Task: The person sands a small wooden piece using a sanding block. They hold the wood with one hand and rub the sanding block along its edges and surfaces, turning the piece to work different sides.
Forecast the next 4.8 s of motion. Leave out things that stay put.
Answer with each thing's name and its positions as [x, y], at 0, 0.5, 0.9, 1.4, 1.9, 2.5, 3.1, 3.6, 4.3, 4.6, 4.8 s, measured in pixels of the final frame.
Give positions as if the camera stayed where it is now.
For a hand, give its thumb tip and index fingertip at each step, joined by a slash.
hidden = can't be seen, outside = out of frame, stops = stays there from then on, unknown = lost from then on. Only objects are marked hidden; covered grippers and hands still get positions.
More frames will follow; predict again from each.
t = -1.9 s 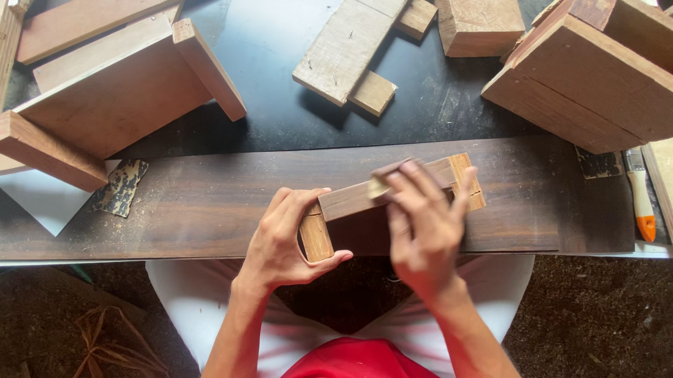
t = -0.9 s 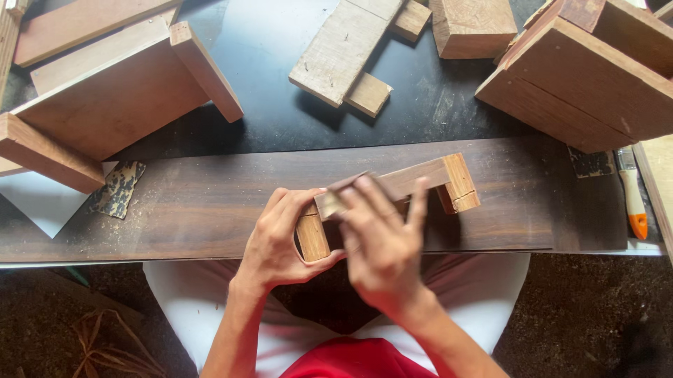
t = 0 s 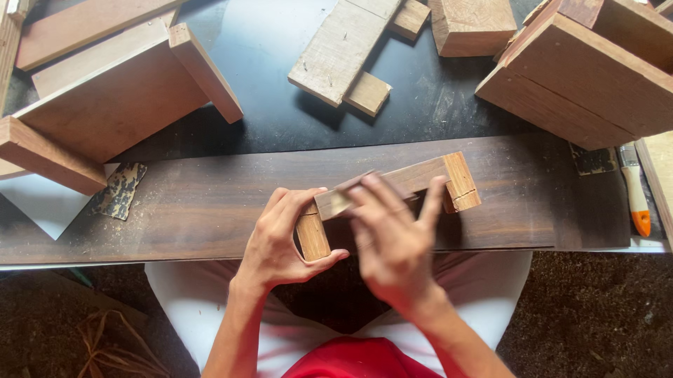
small wooden piece with two end blocks: [384, 193] [379, 197] [383, 213] [387, 208] stops
folded brown sandpaper block: [350, 195] [384, 184] [381, 183] [369, 220] [358, 216] [364, 225] [377, 232] [363, 243] [383, 240] [426, 220] [364, 253]
left hand: [343, 252]/[321, 190] [339, 254]/[320, 189] [341, 277]/[316, 187] [345, 249]/[320, 217] [347, 262]/[322, 217] [339, 254]/[321, 216] stops
right hand: [359, 218]/[352, 205] [376, 208]/[372, 189] [370, 204]/[369, 197] [361, 246]/[354, 238] [353, 244]/[348, 231] [357, 247]/[352, 233] [370, 254]/[364, 241] [357, 264]/[352, 259] [379, 258]/[374, 251] [423, 235]/[416, 228] [360, 274]/[357, 274]

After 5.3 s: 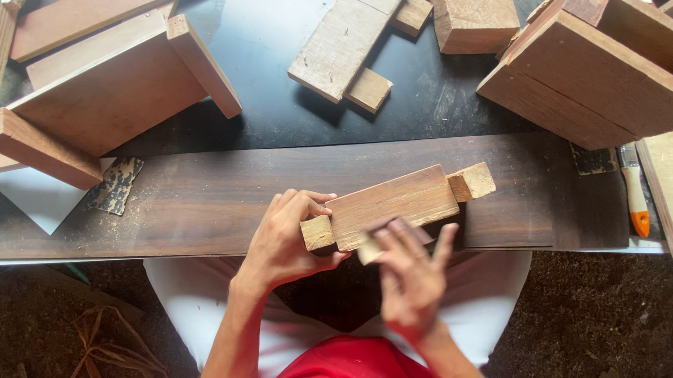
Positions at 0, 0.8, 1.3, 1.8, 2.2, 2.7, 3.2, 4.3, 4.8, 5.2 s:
folded brown sandpaper block: [387, 238] [360, 254] [392, 230] [442, 217] [365, 243] [394, 229] [443, 221] [362, 244] [413, 226] [412, 231]
right hand: [385, 257]/[379, 255] [363, 269]/[358, 272] [390, 250]/[383, 245] [444, 231]/[433, 226] [364, 260]/[360, 259] [394, 247]/[383, 241] [448, 234]/[435, 232] [357, 265]/[351, 268] [409, 241]/[397, 240] [412, 241]/[399, 245]

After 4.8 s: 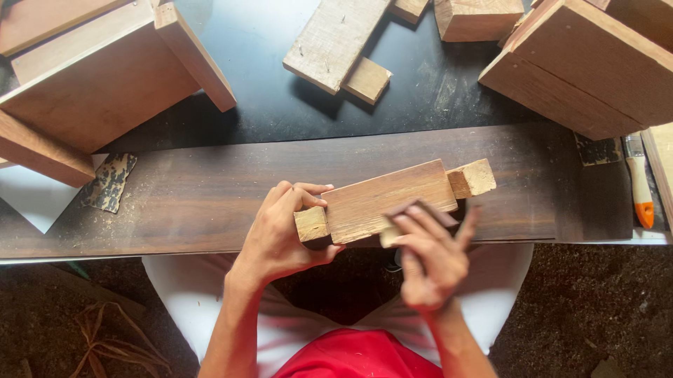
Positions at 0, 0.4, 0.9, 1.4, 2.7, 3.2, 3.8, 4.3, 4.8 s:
folded brown sandpaper block: [411, 222] [411, 226] [358, 243] [430, 219] [441, 214] [375, 240] [360, 242] [433, 216] [431, 217]
right hand: [407, 236]/[395, 236] [410, 237]/[397, 241] [357, 262]/[350, 266] [429, 233]/[415, 233] [444, 232]/[429, 229] [379, 257]/[368, 259] [357, 260]/[347, 265] [434, 233]/[418, 229] [437, 231]/[421, 229]

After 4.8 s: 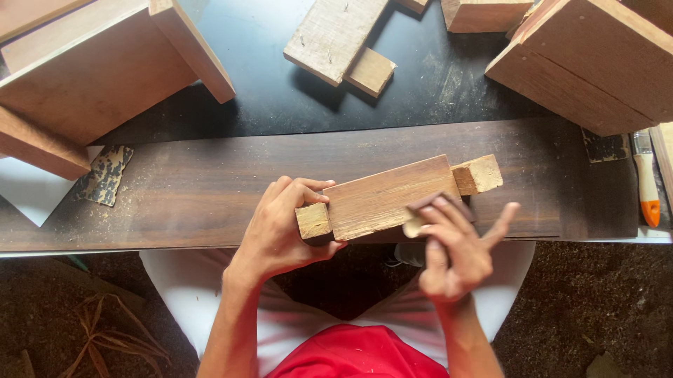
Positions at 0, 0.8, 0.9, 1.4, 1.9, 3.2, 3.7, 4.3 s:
folded brown sandpaper block: [432, 214] [443, 210] [432, 212] [444, 211] [381, 232] [372, 230] [439, 209] [442, 210]
right hand: [438, 228]/[421, 226] [445, 225]/[428, 222] [431, 230]/[414, 219] [451, 228]/[434, 221] [382, 250]/[368, 252] [373, 256]/[363, 253] [440, 231]/[423, 223] [445, 226]/[427, 217]

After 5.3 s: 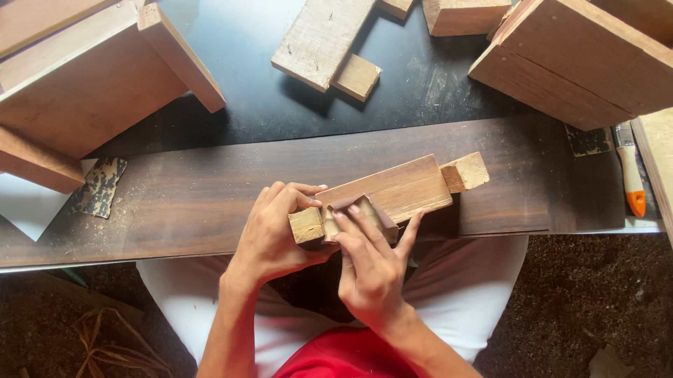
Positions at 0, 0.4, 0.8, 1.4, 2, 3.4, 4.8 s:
folded brown sandpaper block: [355, 218] [418, 185] [383, 190] [381, 184] [353, 213] [343, 187] [410, 200]
left hand: [330, 244]/[310, 207] [331, 246]/[310, 208] [330, 246]/[310, 209] [329, 245]/[309, 209] [325, 250]/[310, 207] [333, 245]/[301, 175] [309, 194]/[283, 155]
right hand: [349, 239]/[340, 235] [405, 195]/[401, 186] [369, 209]/[366, 195] [353, 214]/[372, 184] [336, 249]/[344, 238] [346, 216]/[315, 189] [396, 221]/[383, 200]

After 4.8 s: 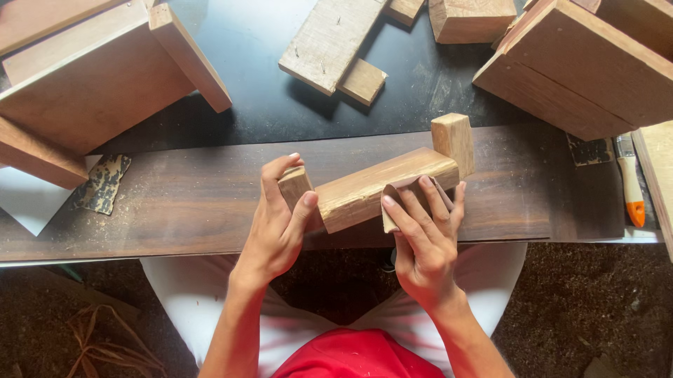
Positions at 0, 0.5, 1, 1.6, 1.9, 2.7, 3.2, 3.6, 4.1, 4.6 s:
small wooden piece with two end blocks: [386, 191] [385, 186] [391, 190] [392, 191] [385, 195] [386, 204] [388, 212] stops
folded brown sandpaper block: [412, 202] [437, 167] [364, 207] [346, 217] [440, 162] [419, 186] [460, 191] [358, 219] [378, 204] [462, 195]
left hand: [313, 192]/[288, 153] [344, 231]/[313, 165] [335, 236]/[316, 169] [335, 235]/[316, 168] [344, 234]/[316, 167] [333, 239]/[319, 171] [331, 242]/[321, 171] [324, 243]/[318, 173] [329, 244]/[318, 173] [332, 243]/[320, 171]
right hand: [398, 222]/[386, 201] [417, 186]/[407, 165] [363, 227]/[348, 211] [345, 237]/[332, 218] [422, 176]/[414, 160] [401, 204]/[393, 185] [449, 205]/[442, 186] [350, 243]/[338, 224] [369, 227]/[356, 203] [452, 209]/[446, 189]

